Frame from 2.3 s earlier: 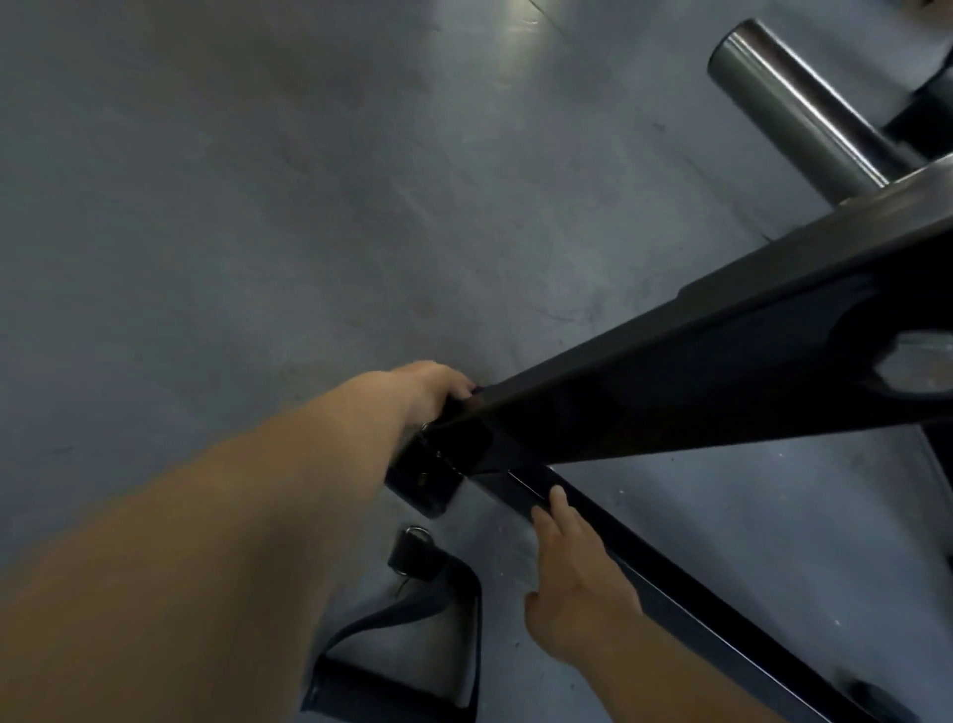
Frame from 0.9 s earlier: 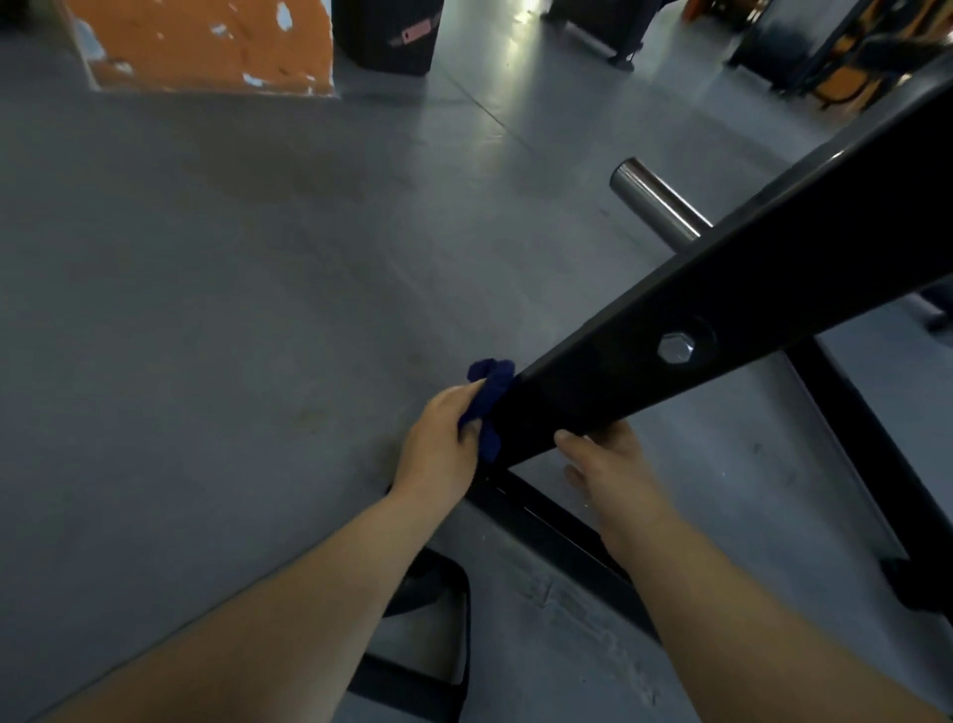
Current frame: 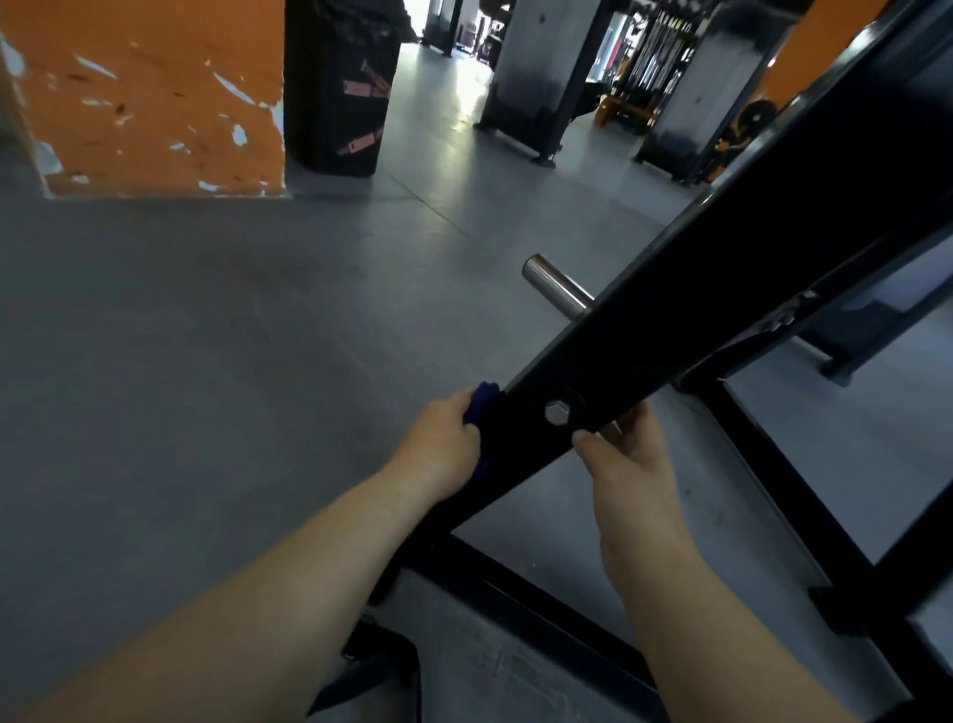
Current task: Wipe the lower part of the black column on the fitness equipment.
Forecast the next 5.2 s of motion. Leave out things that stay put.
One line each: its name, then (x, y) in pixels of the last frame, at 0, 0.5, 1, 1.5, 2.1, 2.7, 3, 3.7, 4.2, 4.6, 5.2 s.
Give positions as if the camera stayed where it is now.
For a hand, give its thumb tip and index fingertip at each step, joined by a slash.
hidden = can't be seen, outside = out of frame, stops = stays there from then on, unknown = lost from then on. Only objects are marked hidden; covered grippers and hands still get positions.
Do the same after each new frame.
blue cleaning cloth: (481, 417) (668, 243) outside outside hidden hidden hidden hidden outside (910, 203) (672, 400)
left hand: (464, 423)/(500, 379) (633, 256)/(705, 165) outside outside unknown
right hand: (573, 433)/(611, 369) (612, 354)/(697, 299) (735, 307)/(855, 197) outside unknown

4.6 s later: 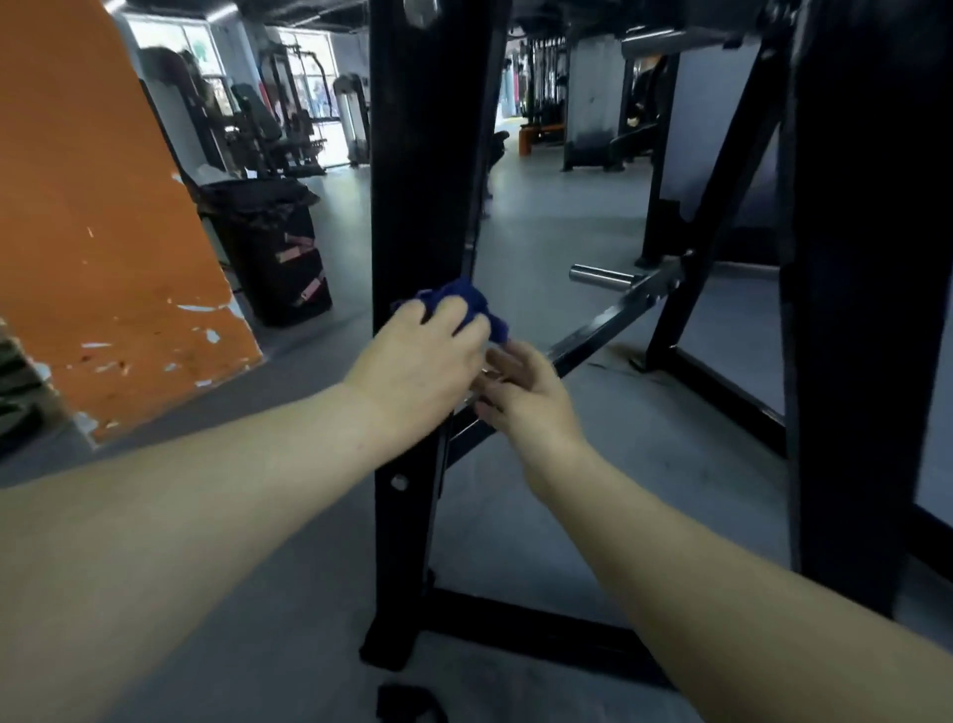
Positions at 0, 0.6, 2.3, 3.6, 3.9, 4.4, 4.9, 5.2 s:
blue cleaning cloth: (462, 310) (433, 455) (594, 530) (896, 720) outside outside outside outside
left hand: (446, 364)/(455, 354) (373, 468)/(390, 411) (564, 504)/(552, 446) (884, 705)/(894, 640) (885, 707)/(892, 640) outside/(948, 693) outside outside
right hand: (487, 380)/(490, 333) (436, 449)/(449, 413) (597, 535)/(589, 506) outside/(882, 686) outside outside outside outside

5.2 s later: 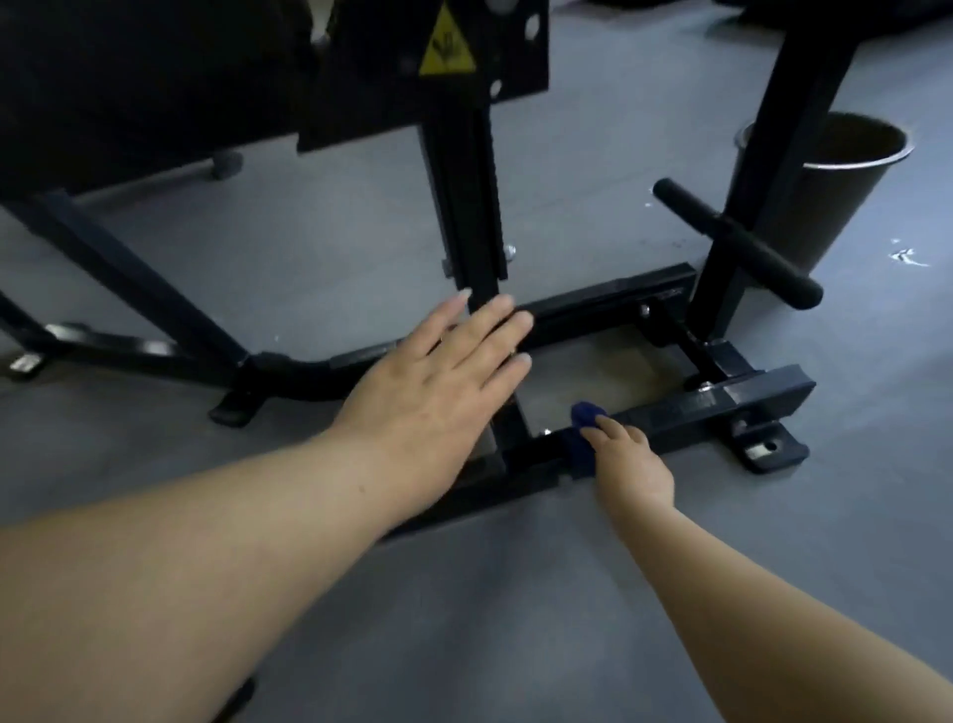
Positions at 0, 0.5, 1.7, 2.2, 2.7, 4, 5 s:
blue cleaning cloth: (584, 434) (543, 438) (768, 388) (766, 263) (328, 30) (540, 45) outside
left hand: (477, 404)/(533, 335) (427, 253)/(468, 188) (440, 286)/(473, 236) (454, 286)/(459, 254) (301, 120)/outside (175, 59)/outside outside
right hand: (611, 467)/(588, 418) (563, 454)/(539, 403) (757, 420)/(762, 383) (796, 299)/(776, 266) (357, 117)/(313, 10) (488, 99)/(512, 31) outside

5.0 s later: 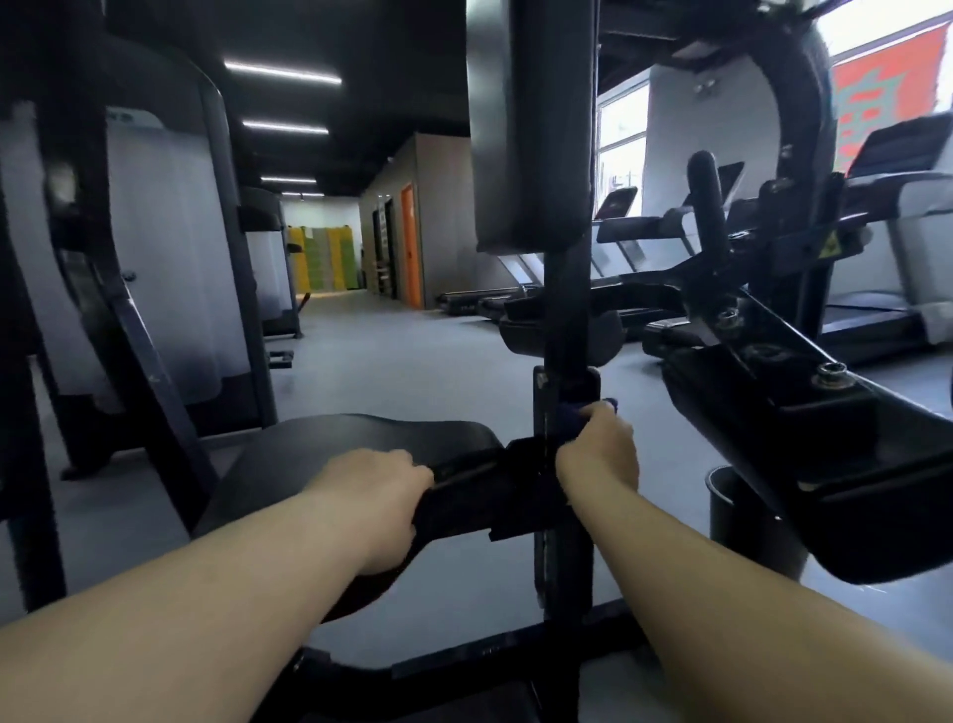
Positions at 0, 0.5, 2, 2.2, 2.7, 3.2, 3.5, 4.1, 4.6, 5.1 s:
blue cleaning cloth: (578, 420) (603, 212) (678, 267) (680, 275) (657, 275) (739, 229) (768, 220) (749, 223) (749, 212) (660, 250)
left hand: (416, 516)/(430, 485) (520, 201)/(554, 127) (808, 350)/(744, 277) (789, 369)/(736, 302) (714, 335)/(724, 327) (776, 299)/(755, 322) (802, 286)/(768, 311) (796, 274)/(767, 302) (749, 194)/(747, 220) (689, 258)/(671, 252)
right hand: (587, 445)/(583, 411) (587, 276)/(585, 233) (714, 280)/(675, 256) (712, 282)/(672, 262) (684, 286)/(647, 265) (784, 237)/(734, 226) (808, 222)/(771, 209) (794, 227)/(757, 230) (773, 210)/(736, 211) (757, 240)/(727, 226)

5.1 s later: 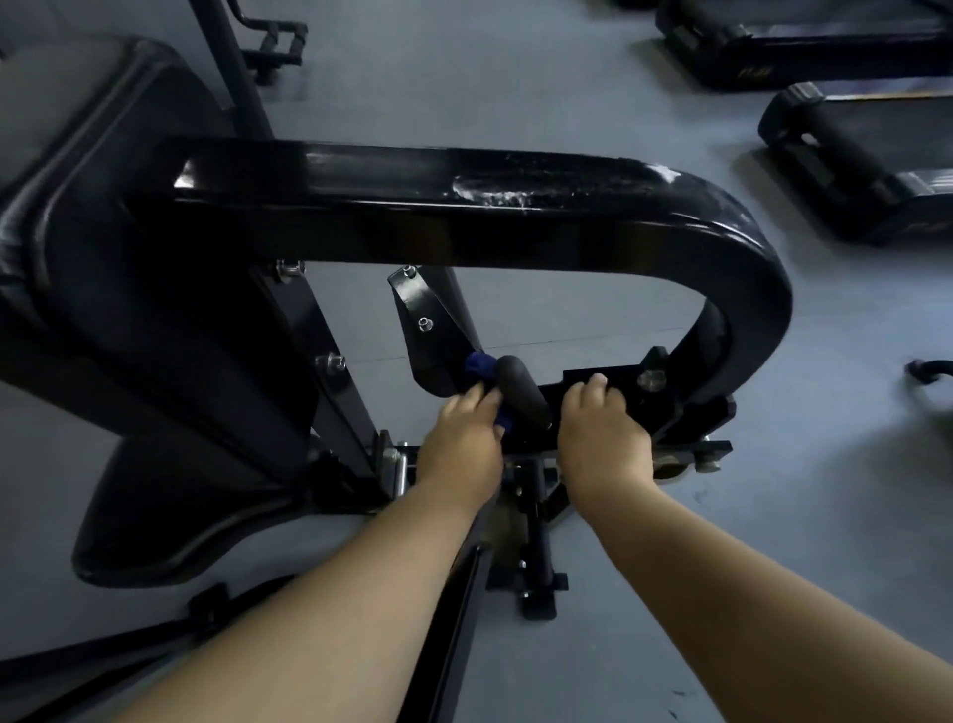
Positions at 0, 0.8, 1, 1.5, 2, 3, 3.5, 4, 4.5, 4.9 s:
blue cleaning cloth: (484, 380) (482, 387) (498, 434) (617, 387) (460, 482) (353, 658) (344, 694) (428, 615) (473, 516) (492, 477)
left hand: (494, 418)/(504, 378) (476, 426)/(480, 392) (492, 479)/(496, 438) (608, 420)/(627, 384) (427, 515)/(446, 472) (317, 682)/(351, 628) (333, 718)/(339, 672) (392, 711)/(418, 660) (454, 570)/(477, 530) (472, 525)/(502, 485)
right hand: (579, 426)/(586, 369) (576, 451)/(583, 368) (574, 461)/(583, 393) (676, 535)/(650, 502) (609, 508)/(582, 461) (498, 610)/(449, 528) (508, 625)/(451, 534) (515, 601)/(448, 527) (525, 622)/(500, 572) (565, 618)/(549, 537)

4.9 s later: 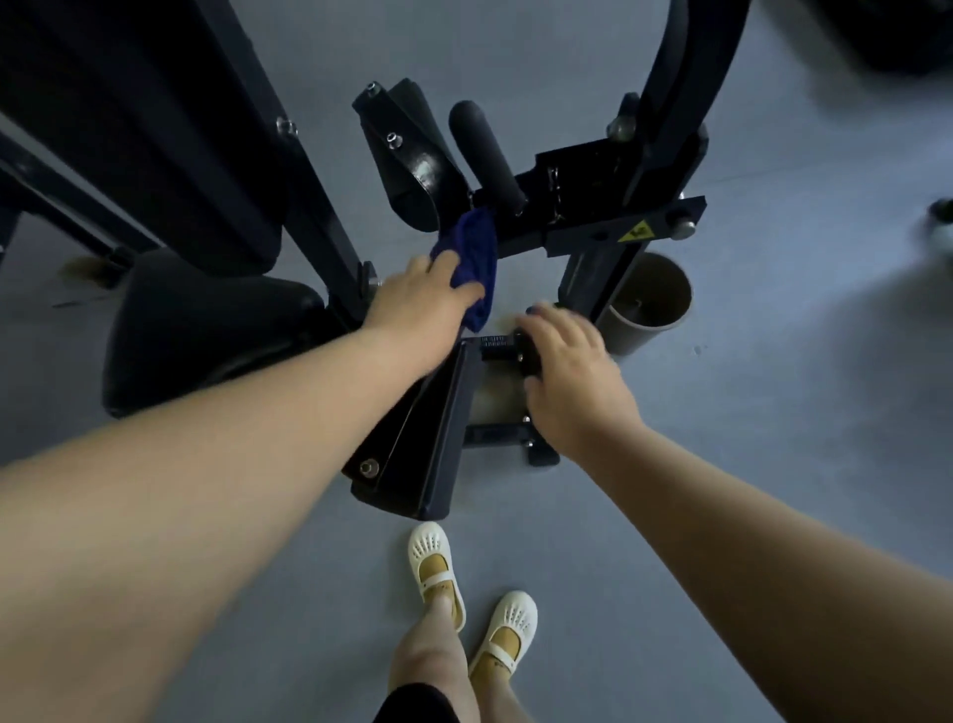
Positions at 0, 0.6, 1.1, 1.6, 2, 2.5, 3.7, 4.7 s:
blue cleaning cloth: (468, 264) (433, 381) (406, 419) (403, 398) (433, 341) (398, 309) (335, 455) (423, 275)
left hand: (451, 310)/(478, 275) (373, 459)/(404, 419) (364, 472)/(400, 427) (366, 452)/(402, 405) (429, 375)/(446, 334) (401, 323)/(383, 267) (333, 493)/(342, 471) (386, 425)/(366, 356)
right hand: (540, 372)/(522, 304) (630, 294)/(609, 208) (501, 400)/(468, 330) (448, 542)/(412, 459) (441, 500)/(401, 460) (382, 348)/(369, 265) (351, 442)/(334, 427) (458, 306)/(416, 285)

